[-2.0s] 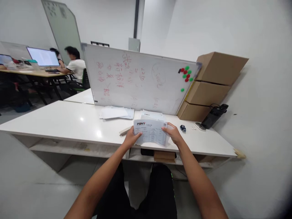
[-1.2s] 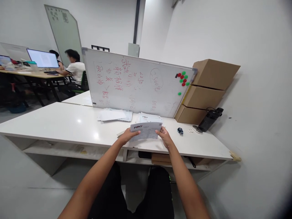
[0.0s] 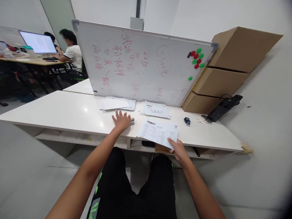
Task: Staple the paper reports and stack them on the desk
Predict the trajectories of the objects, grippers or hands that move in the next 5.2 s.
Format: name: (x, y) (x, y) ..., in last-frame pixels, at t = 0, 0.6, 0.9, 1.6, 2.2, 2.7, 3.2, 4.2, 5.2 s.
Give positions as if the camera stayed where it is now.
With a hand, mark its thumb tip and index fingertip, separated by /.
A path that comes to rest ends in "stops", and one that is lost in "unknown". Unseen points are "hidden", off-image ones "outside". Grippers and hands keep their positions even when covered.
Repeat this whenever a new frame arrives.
beige stapler: (129, 122) (130, 124) (131, 124) (130, 122) (130, 124) (132, 124) (131, 124) hidden (130, 113)
paper report with table on front: (158, 132) (146, 136) (143, 135) (149, 137) (155, 143) (126, 99) (118, 102) stops
left hand: (131, 116)/(128, 115) (132, 120)/(134, 117) (132, 120)/(134, 118) (130, 118)/(132, 115) (131, 119)/(133, 117) (131, 119)/(133, 120) (130, 119)/(132, 122) (136, 108)/(132, 112) (153, 112)/(155, 107)
right hand: (168, 138)/(167, 137) (155, 139)/(155, 139) (152, 137)/(151, 137) (157, 141)/(157, 143) (164, 147)/(164, 149) (133, 104)/(134, 103) (137, 105)/(139, 103) (157, 113)/(156, 113) (157, 111)/(157, 108)

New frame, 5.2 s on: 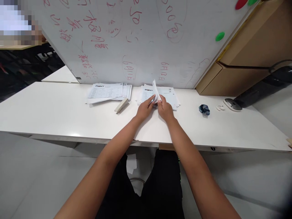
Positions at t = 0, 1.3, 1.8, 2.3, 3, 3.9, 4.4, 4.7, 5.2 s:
paper report with red-stamped cover: (160, 96) (161, 97) (160, 96) (159, 96) (158, 95) (142, 149) (143, 131) (146, 126) (152, 127)
left hand: (153, 103)/(155, 95) (156, 103)/(155, 98) (153, 103)/(154, 106) (151, 103)/(153, 98) (149, 102)/(150, 96) (123, 146)/(130, 137) (132, 129)/(133, 127) (133, 129)/(135, 124) (137, 130)/(135, 129)
right hand: (159, 101)/(158, 96) (159, 100)/(156, 98) (158, 101)/(157, 99) (160, 102)/(157, 100) (161, 100)/(159, 101) (173, 147)/(181, 127) (159, 133)/(158, 128) (162, 130)/(161, 123) (168, 136)/(167, 129)

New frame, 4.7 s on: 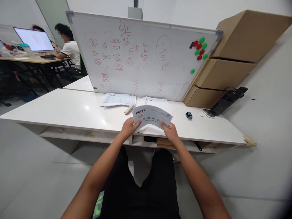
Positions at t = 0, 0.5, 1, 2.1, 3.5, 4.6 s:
beige stapler: (130, 109) (130, 109) (133, 110) (134, 120) (134, 122) (137, 122)
paper report with red-stamped cover: (151, 116) (155, 119) (171, 143) (152, 131) (161, 135) (131, 99)
left hand: (142, 120)/(142, 119) (143, 122)/(142, 123) (133, 113)/(132, 112) (140, 110)/(140, 108) (143, 113)/(142, 114) (143, 115)/(141, 113)
right hand: (162, 120)/(160, 118) (165, 126)/(164, 124) (176, 152)/(174, 157) (159, 136)/(160, 140) (169, 139)/(170, 143) (136, 104)/(138, 104)

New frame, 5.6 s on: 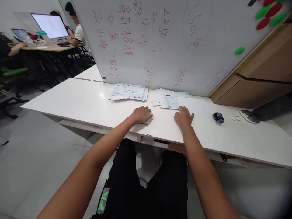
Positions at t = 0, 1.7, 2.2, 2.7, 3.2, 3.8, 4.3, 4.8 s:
paper report with red-stamped cover and blank back sheet: (193, 106) (196, 115) (148, 162) (152, 152) (153, 154) (161, 140) (153, 140) (160, 136)
printed sheet with table: (170, 101) (170, 101) (173, 102) (175, 104) (176, 106) (191, 114) (177, 144) (179, 134)
left hand: (153, 115)/(151, 112) (173, 125)/(177, 116) (129, 169)/(133, 160) (135, 159)/(138, 151) (137, 159)/(140, 152) (149, 136)/(149, 130) (157, 138)/(146, 125) (167, 135)/(167, 129)
right hand: (178, 113)/(180, 107) (184, 108)/(186, 99) (170, 109)/(170, 108) (166, 110)/(170, 107) (169, 108)/(170, 107) (193, 129)/(193, 120) (166, 158)/(163, 148) (166, 148)/(166, 137)

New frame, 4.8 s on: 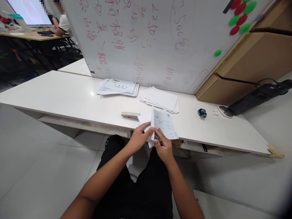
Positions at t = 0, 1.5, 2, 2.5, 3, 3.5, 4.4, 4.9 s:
paper report with red-stamped cover and blank back sheet: (148, 129) (144, 125) (144, 124) (148, 131) (146, 132) (145, 140) (167, 115) (168, 114)
printed sheet with table: (163, 124) (161, 124) (166, 123) (162, 123) (162, 89) (160, 94) stops
left hand: (154, 127)/(154, 122) (148, 125)/(154, 124) (143, 123)/(152, 123) (141, 133)/(141, 137) (136, 136)/(130, 144) (129, 143)/(132, 138) (158, 116)/(156, 113) (137, 101)/(136, 101)
right hand: (153, 139)/(153, 129) (152, 135)/(148, 128) (154, 137)/(152, 129) (169, 117)/(175, 111) (154, 93)/(153, 90) (171, 145)/(171, 141) (174, 120)/(173, 116) (174, 121)/(174, 117)

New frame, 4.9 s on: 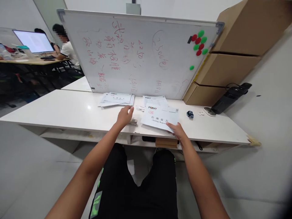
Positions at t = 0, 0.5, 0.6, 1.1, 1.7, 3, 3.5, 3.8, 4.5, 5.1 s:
beige stapler: (132, 122) (133, 122) (132, 122) (134, 122) (135, 123) (135, 121) (133, 120) (133, 119) (135, 111) (134, 112)
paper report with red-stamped cover and blank back sheet: (160, 117) (152, 124) (151, 124) (151, 125) (166, 107) (117, 97) stops
left hand: (134, 109)/(133, 109) (133, 109)/(129, 107) (133, 109)/(129, 108) (137, 112)/(133, 110) (137, 112)/(134, 115) (131, 111)/(126, 108) (129, 110)/(130, 109) (130, 109)/(130, 109) (133, 102)/(134, 102) (133, 102)/(134, 101)
right hand: (166, 122)/(167, 120) (160, 128)/(159, 124) (159, 129)/(158, 125) (157, 130)/(157, 127) (166, 114)/(168, 112) (148, 108)/(154, 105) (146, 107)/(152, 108) (145, 109)/(152, 106) (149, 107)/(148, 108) (152, 107)/(150, 106)

